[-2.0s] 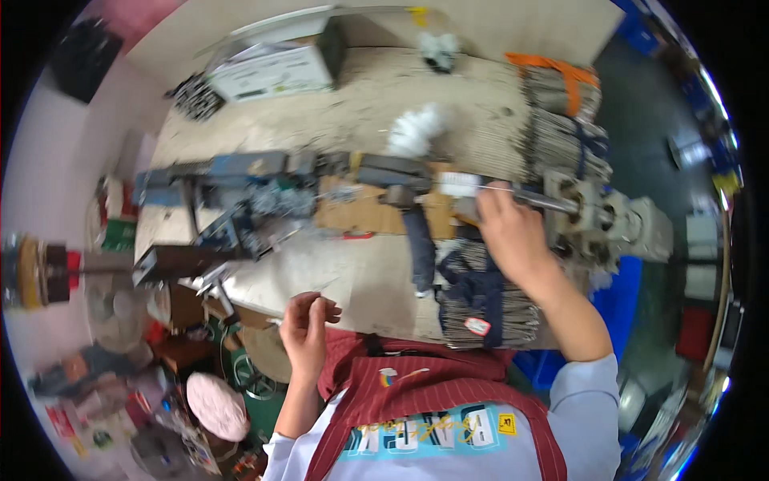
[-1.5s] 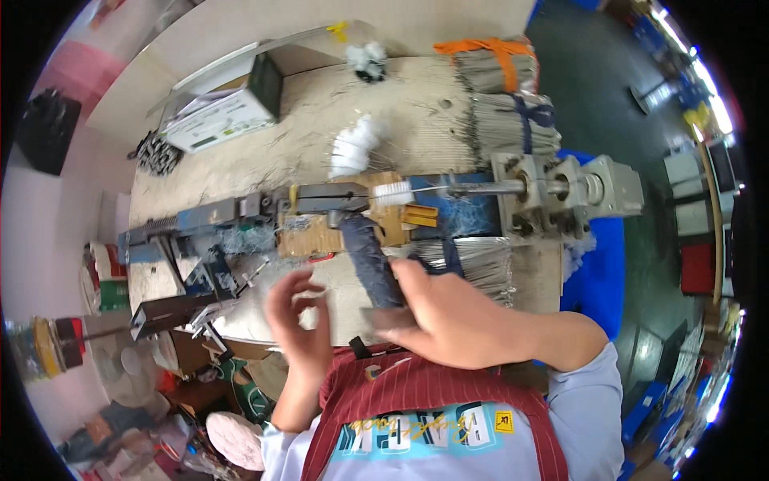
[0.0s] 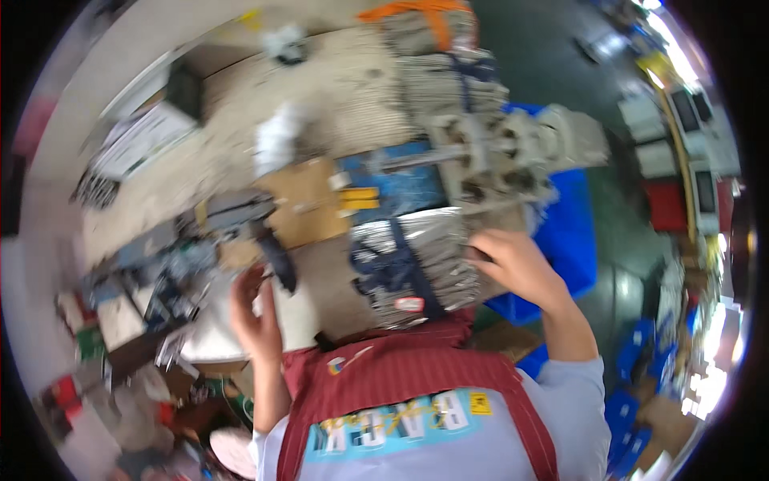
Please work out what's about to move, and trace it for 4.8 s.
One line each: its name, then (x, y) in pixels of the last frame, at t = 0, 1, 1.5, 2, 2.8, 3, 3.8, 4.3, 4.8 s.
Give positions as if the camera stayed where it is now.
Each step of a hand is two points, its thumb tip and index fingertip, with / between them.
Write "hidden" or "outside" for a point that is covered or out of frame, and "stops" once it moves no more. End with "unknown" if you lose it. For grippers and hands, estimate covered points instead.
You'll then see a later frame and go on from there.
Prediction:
cloth-wrapped clamp handle: (278, 259) (278, 259) (278, 259) (278, 259) (257, 256) (237, 280) (273, 258) stops
flat metal comb: (476, 254) (399, 143) (388, 123) (304, 189) (287, 195) (290, 190) (349, 200) (384, 207) (434, 168)
yellow bristle holder: (358, 198) (358, 198) (358, 198) (358, 198) (358, 198) (358, 198) (358, 198) (365, 219) (407, 179)
left hand: (266, 284)/(251, 267) (328, 166)/(320, 165) (305, 192)/(298, 189) (257, 255)/(252, 249) (283, 256)/(252, 248) (237, 292)/(251, 276) (256, 307)/(260, 304) (212, 299)/(226, 301) (374, 198)/(389, 221)
right hand: (475, 265)/(479, 252) (426, 138)/(424, 129) (399, 134)/(395, 118) (317, 190)/(322, 189) (296, 201)/(306, 196) (304, 194)/(313, 191) (386, 192)/(378, 177) (381, 219)/(379, 200) (420, 178)/(418, 161)

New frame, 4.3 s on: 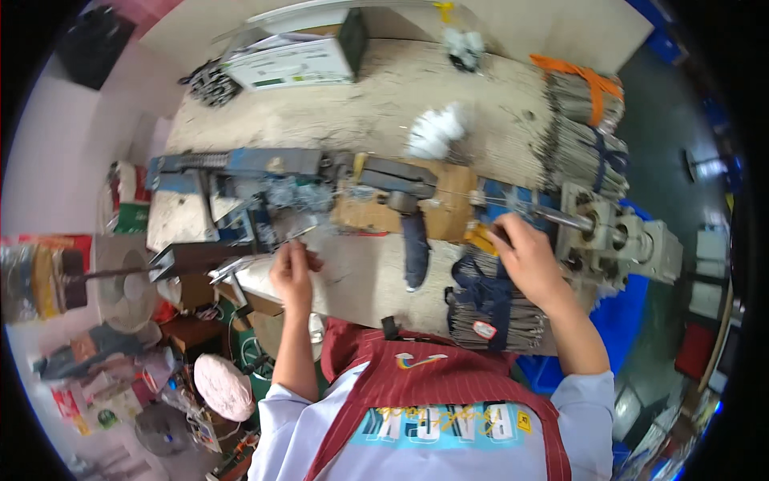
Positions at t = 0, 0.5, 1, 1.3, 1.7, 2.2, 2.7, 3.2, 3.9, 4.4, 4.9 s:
cloth-wrapped clamp handle: (415, 249) (415, 249) (415, 249) (415, 249) (415, 249) (415, 249) (415, 249) (415, 249) (415, 249) (443, 265) (359, 234)
flat metal comb: (499, 236) (562, 226) (489, 235) (463, 185) (471, 175) (496, 210) (470, 194) (464, 230) (456, 268) (481, 284) (462, 149)
yellow bristle holder: (482, 238) (545, 225) (503, 212) (478, 205) (486, 208) (461, 189) (449, 184) (467, 212) (476, 217) stops
thin metal dispenser lever: (238, 292) hidden hidden hidden hidden hidden hidden hidden (210, 296) (237, 293) (237, 293)
white bristle wire brush: hidden (511, 218) (473, 197) (468, 195) (470, 201) (465, 199) (464, 195) (474, 195) (474, 195) (474, 195) (442, 132)
left hand: (294, 243)/(306, 251) (503, 226)/(505, 250) (463, 199)/(477, 217) (461, 202)/(477, 220) (459, 195)/(478, 197) (411, 193)/(465, 197) (411, 193)/(460, 194) (466, 220)/(476, 208) (208, 314)/(213, 316) (391, 300)/(380, 279) (317, 242)/(328, 238)
right hand: (492, 244)/(498, 228) (550, 229)/(552, 214) (510, 234)/(510, 219) (482, 195)/(485, 186) (483, 199)/(492, 194) (503, 221)/(508, 205) (494, 223)/(492, 189) (507, 231)/(498, 190) (442, 281)/(458, 256) (468, 304)/(473, 267) (494, 160)/(491, 161)

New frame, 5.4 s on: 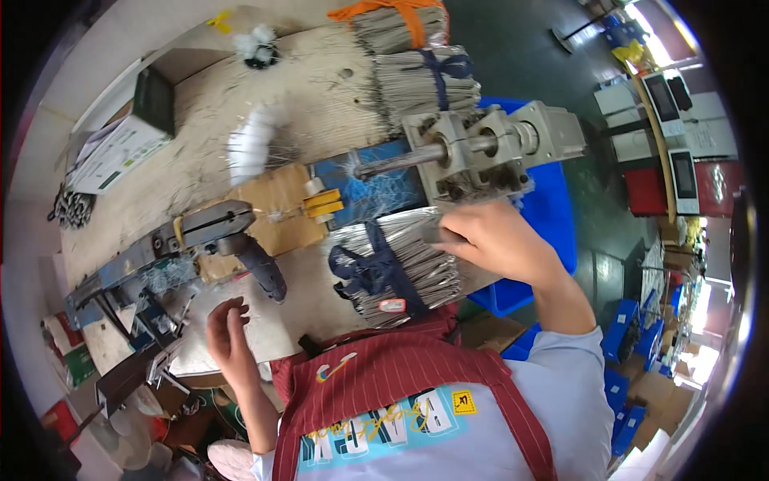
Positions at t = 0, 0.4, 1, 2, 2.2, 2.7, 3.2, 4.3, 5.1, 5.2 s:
cloth-wrapped clamp handle: (263, 269) (263, 269) (263, 269) (259, 260) (277, 264) (271, 282) (279, 265) (255, 268) stops
flat metal comb: (442, 233) (481, 237) (410, 112) (260, 199) (258, 223) (257, 201) (296, 262) (384, 165) (300, 167) (297, 169)
yellow bristle holder: (323, 203) (323, 203) (323, 203) (323, 203) (323, 203) (323, 203) (323, 203) (354, 175) (313, 185) (312, 186)
white bristle wire brush: hidden hidden hidden hidden hidden hidden hidden (319, 182) (292, 194) (292, 195)
left hand: (232, 311)/(234, 301) (288, 289)/(292, 273) (323, 203)/(332, 185) (274, 263)/(266, 254) (287, 254)/(282, 244) (312, 294)/(318, 298) (318, 282)/(290, 265) (326, 186)/(345, 201) (297, 201)/(324, 211) (298, 202)/(323, 210)
right hand: (449, 249)/(461, 235) (477, 251)/(480, 238) (403, 131)/(403, 123) (274, 212)/(283, 201) (285, 211)/(284, 202) (268, 207)/(280, 196) (309, 263)/(311, 246) (378, 171)/(373, 145) (318, 182)/(322, 164) (320, 186)/(325, 166)

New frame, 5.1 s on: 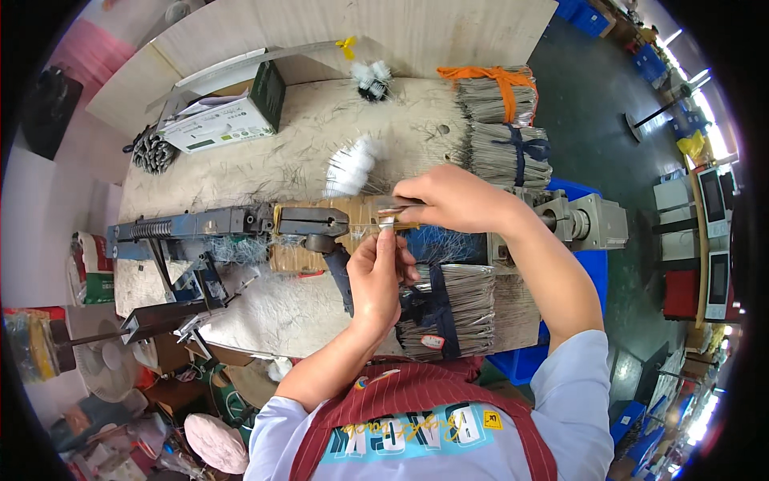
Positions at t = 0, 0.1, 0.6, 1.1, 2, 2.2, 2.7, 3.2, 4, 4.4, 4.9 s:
cloth-wrapped clamp handle: (339, 273) (339, 273) (339, 273) (339, 273) (339, 273) (339, 273) (339, 273) (361, 279) (288, 277) (301, 275) (343, 278)
flat metal comb: (393, 202) (390, 203) (386, 204) (410, 224) hidden hidden (424, 286) (412, 249) (394, 194) (400, 210) (500, 309)
yellow bristle holder: (400, 220) (399, 221) (401, 224) (376, 217) (369, 215) (380, 235) (406, 239) stops
white bristle wire brush: (386, 222) (385, 223) (387, 226) (376, 227) (367, 223) (379, 222) (379, 222) (379, 222) (380, 185) hidden hidden
left hand: (382, 229)/(401, 244) (383, 230)/(400, 243) (375, 226)/(399, 228) (332, 231)/(379, 221) (332, 232)/(377, 224) (360, 238)/(386, 226) (339, 321)/(357, 320) (204, 363)/(204, 364) (264, 292)/(270, 284) (278, 291)/(284, 283) (323, 294)/(331, 289)
right hand: (405, 219)/(411, 205) (405, 223)/(413, 207) (402, 226)/(409, 219) (427, 233)/(429, 217) (414, 262)/(396, 223) (420, 252)/(400, 215) (425, 299)/(417, 277) (355, 300)/(368, 287) (416, 195)/(417, 191) (415, 218)/(421, 215) (500, 314)/(507, 308)

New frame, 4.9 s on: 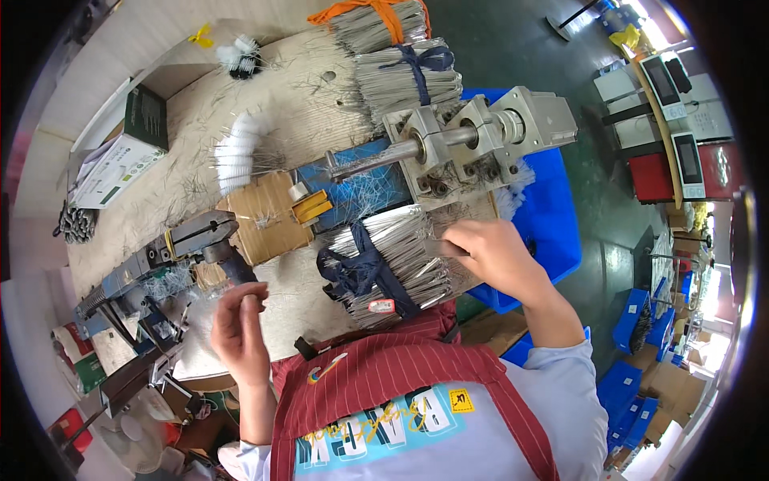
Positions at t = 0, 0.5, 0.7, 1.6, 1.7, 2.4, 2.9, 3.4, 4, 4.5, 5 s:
cloth-wrapped clamp handle: (239, 271) (239, 271) (239, 271) (239, 271) (239, 271) (258, 275) (255, 284) (229, 284) stops
flat metal comb: (449, 248) (442, 223) (443, 229) (297, 198) (279, 251) (245, 232) (239, 218) hidden hidden (337, 184) (272, 169)
yellow bristle holder: (311, 207) (311, 207) (311, 207) (311, 207) hidden hidden hidden hidden (345, 238) (324, 191) (291, 179)
white bristle wire brush: hidden hidden hidden hidden hidden hidden hidden hidden hidden (294, 195) (278, 201)
left hand: (248, 298)/(254, 290) (351, 275)/(356, 267) (339, 272)/(345, 264) (258, 219)/(251, 223) (248, 228)/(243, 226) (273, 265)/(267, 254) (323, 276)/(329, 292) (296, 303)/(273, 282) (201, 330)/(216, 331) (298, 198)/(319, 207) (283, 209)/(309, 215)
right hand: (450, 253)/(457, 245) (457, 231)/(461, 222) (459, 236)/(452, 224) (325, 186)/(313, 168) (301, 220)/(279, 206) (263, 216)/(269, 211) (252, 216)/(266, 210) (310, 244)/(305, 227) (349, 243)/(344, 224) (345, 190)/(334, 168) (294, 163)/(302, 159)

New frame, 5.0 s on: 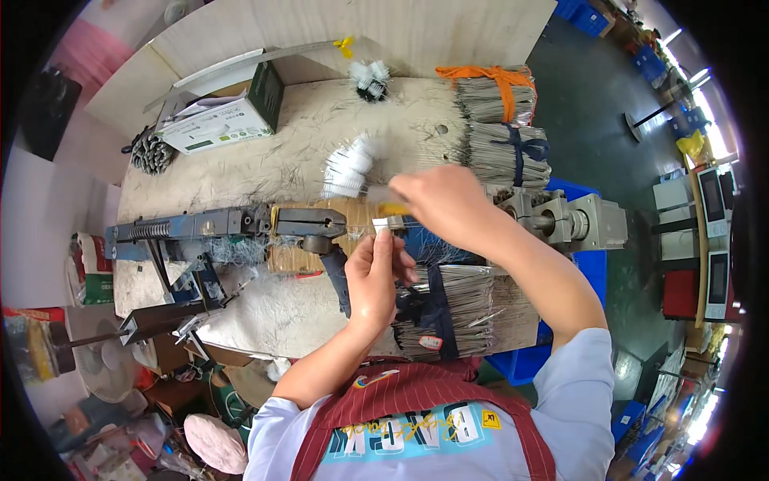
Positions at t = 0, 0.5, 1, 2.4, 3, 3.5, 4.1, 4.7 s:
cloth-wrapped clamp handle: (338, 275) (338, 275) (338, 275) (338, 275) (338, 275) (355, 295) (292, 276) (332, 268)
flat metal comb: (384, 195) (382, 208) (410, 209) (410, 226) (391, 296) (406, 319) (367, 173) (511, 303)
yellow bristle holder: (394, 209) (402, 232) (373, 219) (392, 237) (400, 235) stops
thin metal dispenser lever: hidden hidden hidden hidden (181, 354) (199, 349) hidden hidden
white bristle wire brush: (382, 224) (382, 227) (373, 231) (380, 225) (380, 225) (380, 225) (354, 161) hidden
left hand: (382, 232)/(400, 245) (378, 230)/(398, 233) (330, 230)/(377, 220) (398, 249)/(401, 230) (184, 371)/(191, 372) (288, 345)/(264, 331) (267, 287)/(274, 280) (328, 295)/(338, 291)
right hand: (406, 197)/(412, 197) (397, 225)/(406, 211) (428, 222)/(426, 208) (443, 262)/(433, 227) (380, 308)/(387, 281) (387, 334)/(391, 303) (393, 172)/(393, 173) (517, 315)/(519, 303)

